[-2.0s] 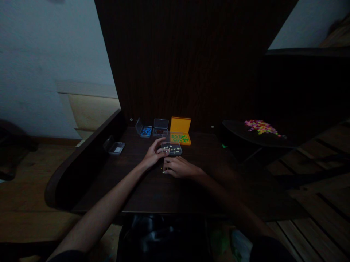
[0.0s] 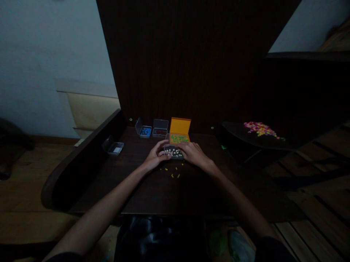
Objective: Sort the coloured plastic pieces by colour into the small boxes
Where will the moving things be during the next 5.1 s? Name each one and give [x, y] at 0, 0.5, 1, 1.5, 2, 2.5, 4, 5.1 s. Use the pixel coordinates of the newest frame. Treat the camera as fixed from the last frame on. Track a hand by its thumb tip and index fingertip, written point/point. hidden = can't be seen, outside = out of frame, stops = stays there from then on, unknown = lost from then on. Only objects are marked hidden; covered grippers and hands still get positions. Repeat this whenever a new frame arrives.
clear plastic box with white pieces: [173, 153] [173, 151] [173, 148] [170, 143] [136, 129] [129, 135] [131, 131] [132, 130]
left hand: [171, 158]/[168, 141] [170, 156]/[167, 140] [169, 155]/[164, 142] [165, 150]/[161, 145] [134, 137]/[128, 135] [131, 139]/[123, 137] [133, 134]/[126, 136] [123, 152]/[118, 150]
right hand: [180, 150]/[175, 149] [191, 144]/[185, 145] [190, 152]/[184, 151] [189, 154]/[183, 153] [187, 155]/[181, 154] stops

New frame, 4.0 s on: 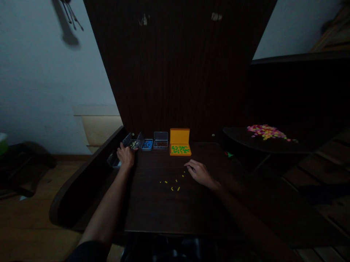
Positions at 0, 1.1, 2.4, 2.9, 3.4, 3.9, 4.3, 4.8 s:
small clear box with white label: [115, 162] [119, 162] [180, 163] [176, 162] [167, 158] [167, 158] stops
bunch of yellow plastic pieces: [178, 184] [178, 184] [178, 184] [178, 184] [178, 184] [179, 184] [182, 179] [181, 178]
left hand: [136, 148]/[130, 150] [126, 166]/[122, 164] [176, 169]/[179, 168] [174, 169]/[171, 150] [166, 163]/[162, 147] [167, 164]/[163, 148] stops
right hand: [189, 167]/[183, 168] [189, 167]/[184, 168] [181, 171]/[184, 153] [179, 172]/[182, 153] [182, 189]/[177, 172] [179, 188]/[173, 185] [181, 181]/[176, 175] [185, 181]/[177, 183]

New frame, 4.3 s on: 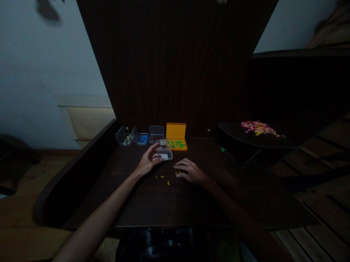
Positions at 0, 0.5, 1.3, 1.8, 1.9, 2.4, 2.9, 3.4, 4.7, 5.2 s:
small clear box with white label: [165, 154] [166, 155] [167, 157] [170, 161] [170, 161] [165, 156] [164, 155] [164, 156] [166, 158] [166, 158]
bunch of yellow plastic pieces: [178, 173] [177, 172] [179, 161] [170, 158] [169, 161] [164, 159] [163, 157] [162, 157] [164, 159] [164, 160]
bunch of yellow plastic pieces: [168, 183] [168, 183] [168, 183] [168, 183] [168, 183] [168, 183] [168, 183] hidden [172, 178] [172, 174]
left hand: [163, 159]/[160, 143] [164, 160]/[161, 144] [166, 162]/[164, 146] [168, 165]/[167, 149] [168, 165]/[167, 149] [164, 161]/[162, 145] [162, 160]/[159, 145] [162, 160]/[160, 145] [164, 162]/[163, 146] [164, 162]/[163, 147]
right hand: [176, 175]/[172, 169] [180, 175]/[172, 177] [181, 162]/[176, 162] [170, 157]/[166, 157] [171, 158]/[165, 157] [181, 164]/[175, 161] [167, 189]/[158, 174] [173, 181]/[163, 183] [172, 180]/[169, 182] [174, 176]/[168, 174]

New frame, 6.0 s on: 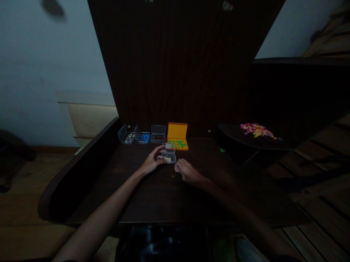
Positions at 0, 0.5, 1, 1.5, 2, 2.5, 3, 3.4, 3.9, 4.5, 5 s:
small clear box with white label: [169, 158] [171, 160] [171, 159] [169, 158] [170, 159] [171, 159] [170, 159] [167, 160] [162, 163] [165, 165] [165, 166]
bunch of yellow plastic pieces: [177, 167] [173, 155] [172, 157] [170, 156] [171, 156] hidden hidden hidden hidden hidden hidden
tiny yellow plastic piece: [173, 176] [173, 176] [173, 176] [172, 175] [174, 163] hidden hidden hidden hidden hidden hidden
left hand: [167, 162]/[165, 147] [170, 164]/[169, 148] [170, 164]/[168, 148] [167, 163]/[166, 147] [168, 164]/[167, 148] [168, 165]/[167, 150] [169, 165]/[166, 160] [166, 168]/[166, 168] [160, 170]/[160, 170] [162, 173]/[157, 148] [163, 172]/[166, 163]
right hand: [178, 169]/[176, 172] [174, 155]/[172, 157] [177, 155]/[172, 155] [173, 176]/[170, 176] [175, 166]/[174, 167] [177, 161]/[174, 161] [176, 165]/[174, 166] [174, 166]/[172, 167] [172, 169]/[171, 157] [169, 174]/[173, 148] [170, 173]/[164, 165]

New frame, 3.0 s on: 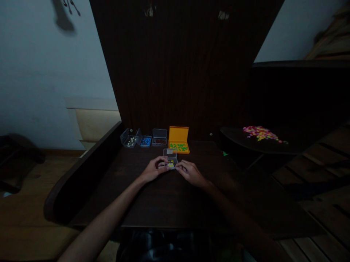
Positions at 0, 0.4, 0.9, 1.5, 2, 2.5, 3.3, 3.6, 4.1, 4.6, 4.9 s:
small clear box with white label: [171, 163] [168, 164] [163, 167] [166, 169] [166, 170] [166, 171] stops
left hand: [170, 169]/[167, 164] [167, 171]/[167, 171] [160, 174]/[161, 174] [163, 177]/[158, 152] [164, 176]/[168, 167] [164, 176]/[169, 168] [173, 154]/[169, 142] [172, 154]/[170, 148] [171, 153]/[171, 151] [171, 153]/[168, 140] [171, 153]/[170, 140]
right hand: [177, 169]/[176, 170] [175, 170]/[173, 171] [173, 173]/[172, 160] [170, 178]/[174, 152] [171, 176]/[166, 168] [172, 177]/[166, 171] [193, 134]/[192, 134] [193, 132]/[193, 134] [187, 127]/[188, 134] [188, 136]/[188, 138] [188, 148]/[187, 146]

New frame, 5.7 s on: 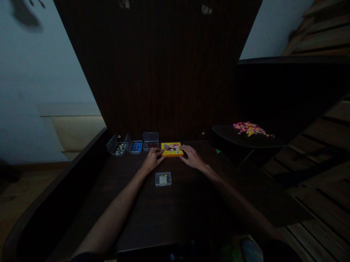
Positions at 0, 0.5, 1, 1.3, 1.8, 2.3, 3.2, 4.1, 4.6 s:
yellow box with green pieces: [172, 149] [174, 148] [184, 145] stops
clear plastic box with red pieces: [151, 145] [151, 145] [151, 144] [152, 145] [161, 151] [165, 156] [166, 157] [166, 157] [168, 152]
left hand: [165, 157]/[165, 151] [162, 152]/[162, 148] [153, 153]/[155, 148] [154, 154]/[157, 148] [156, 159]/[164, 156] [162, 163]/[154, 142] [161, 163]/[164, 156] [161, 163]/[164, 157] [158, 161]/[158, 147]
right hand: [180, 157]/[177, 148] [177, 156]/[172, 150] [188, 151]/[183, 146] [189, 151]/[183, 146] [169, 158]/[172, 135] [171, 162]/[170, 141] [172, 163]/[167, 158] [171, 162]/[166, 157] [170, 158]/[167, 148]

